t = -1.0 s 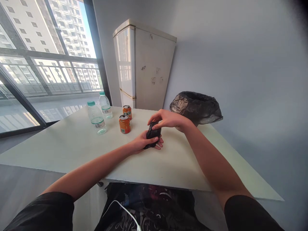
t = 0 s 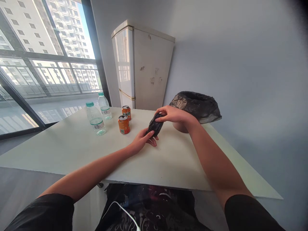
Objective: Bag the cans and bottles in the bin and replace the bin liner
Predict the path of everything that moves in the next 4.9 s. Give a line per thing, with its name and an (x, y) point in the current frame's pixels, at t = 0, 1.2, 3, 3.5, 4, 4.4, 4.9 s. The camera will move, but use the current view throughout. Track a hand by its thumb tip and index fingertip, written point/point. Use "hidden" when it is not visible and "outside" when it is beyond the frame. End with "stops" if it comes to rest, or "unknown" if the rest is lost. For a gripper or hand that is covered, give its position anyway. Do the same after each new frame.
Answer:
spare black bin liner: (155, 125) (155, 123) (177, 137) (179, 139) stops
orange soda can: (124, 124) (124, 124) (124, 124) (128, 127) (151, 132) (153, 131) (151, 131)
left hand: (155, 131)/(156, 134) (154, 129)/(155, 133) (128, 112)/(130, 111) (130, 122)/(126, 115) (151, 130)/(147, 121) (143, 120)/(141, 118) (136, 116)/(135, 115)
right hand: (156, 121)/(155, 120) (157, 119)/(156, 114) (176, 131)/(166, 133) (175, 132)/(165, 133) (156, 136)/(145, 116) (155, 135)/(147, 124) (153, 132)/(147, 118)

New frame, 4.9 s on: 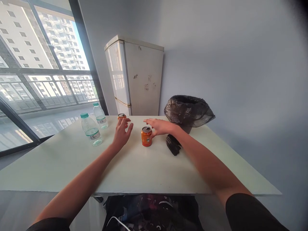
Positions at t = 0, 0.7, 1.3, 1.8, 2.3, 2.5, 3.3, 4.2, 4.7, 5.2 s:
orange soda can: (147, 137) (138, 131) (124, 123) (143, 97) hidden hidden hidden hidden hidden hidden
orange soda can: (122, 119) (122, 119) (122, 119) (122, 119) (122, 119) (122, 119) (139, 91) hidden hidden hidden
clear plastic bottle with teal cap: (91, 130) (91, 130) (91, 130) (91, 130) (91, 130) (91, 130) (91, 130) (91, 130) (95, 113) (136, 100)
mauve plastic waste bin: (183, 122) (179, 122) (148, 128) (151, 129) stops
translucent black trash bag: (189, 111) (184, 110) (148, 116) (150, 118) stops
left hand: (131, 123)/(131, 122) (139, 132)/(135, 125) (127, 124)/(121, 119) (141, 97)/(134, 92) (128, 90)/(124, 86) (121, 102)/(121, 102) (131, 84)/(129, 82) (100, 105)/(97, 107) (88, 87)/(89, 95) (92, 74)/(101, 88)
right hand: (150, 138)/(143, 124) (178, 107)/(175, 102) (161, 116)/(154, 113) (157, 120)/(154, 118) (159, 115)/(156, 114) (158, 116)/(155, 115) (159, 117)/(154, 115) (158, 121)/(153, 118) stops

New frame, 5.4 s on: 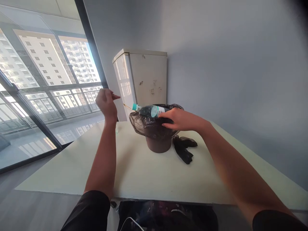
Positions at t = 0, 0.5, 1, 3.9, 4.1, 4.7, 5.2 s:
translucent black trash bag: (155, 123) (155, 123) (155, 123) (149, 108) (149, 107) (144, 107) (144, 110)
left hand: (107, 91)/(112, 95) (115, 117)/(109, 110) unknown
right hand: (164, 125)/(161, 124) (165, 125)/(162, 124) (165, 111)/(165, 113) (190, 94)/(188, 89) (189, 94)/(187, 87) (168, 115)/(164, 117) (158, 98)/(163, 102)

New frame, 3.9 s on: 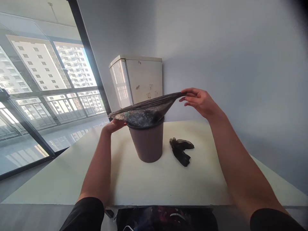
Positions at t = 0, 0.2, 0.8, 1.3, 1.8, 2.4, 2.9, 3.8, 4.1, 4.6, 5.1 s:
translucent black trash bag: (146, 112) (146, 111) (142, 111) (142, 114) (145, 117) (147, 114) (149, 113) (147, 114) (148, 114) (150, 117) (148, 116)
right hand: (184, 99)/(182, 93) (183, 99)/(181, 92) (164, 118)/(161, 121) (154, 103)/(159, 106) (172, 82)/(174, 95) (155, 96)/(153, 88) (154, 106)/(150, 104) (149, 110)/(150, 110) (149, 104)/(155, 108) (145, 112)/(152, 103) (149, 97)/(154, 102)

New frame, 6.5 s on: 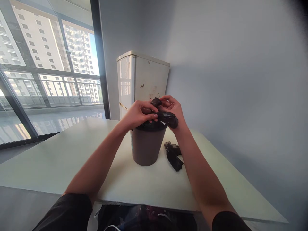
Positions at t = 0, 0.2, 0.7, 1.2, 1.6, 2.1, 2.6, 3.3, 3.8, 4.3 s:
spare black bin liner: (173, 155) (173, 155) (173, 155) (173, 155) (173, 155) (173, 155) (173, 155) (173, 155) (172, 148) hidden
translucent black trash bag: (155, 118) (156, 119) (152, 118) (153, 117) (151, 119) (148, 117) (147, 118) (158, 104) (212, 107) (192, 140)
left hand: (160, 117)/(159, 115) (161, 115)/(160, 113) (158, 109)/(156, 107) (152, 107)/(156, 113) (152, 105)/(147, 114) (151, 104)/(149, 104) (142, 108)/(141, 107) (147, 93)/(144, 94) (186, 165)/(186, 164) unknown
right hand: (155, 105)/(161, 100) (153, 106)/(164, 102) (157, 101)/(159, 104) (157, 104)/(166, 95) (158, 108)/(154, 113) (152, 105)/(156, 113) (160, 113)/(166, 119) (182, 91)/(171, 93) (237, 86)/(228, 91) (192, 123)/(197, 126)

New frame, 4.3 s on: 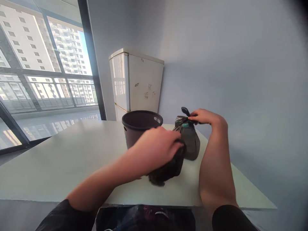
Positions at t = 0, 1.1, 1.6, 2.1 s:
translucent black trash bag: (188, 137) (178, 142) stops
right hand: (187, 120)/(192, 123) (183, 87)/(186, 97) (191, 81)/(187, 91) (184, 87)/(184, 79)

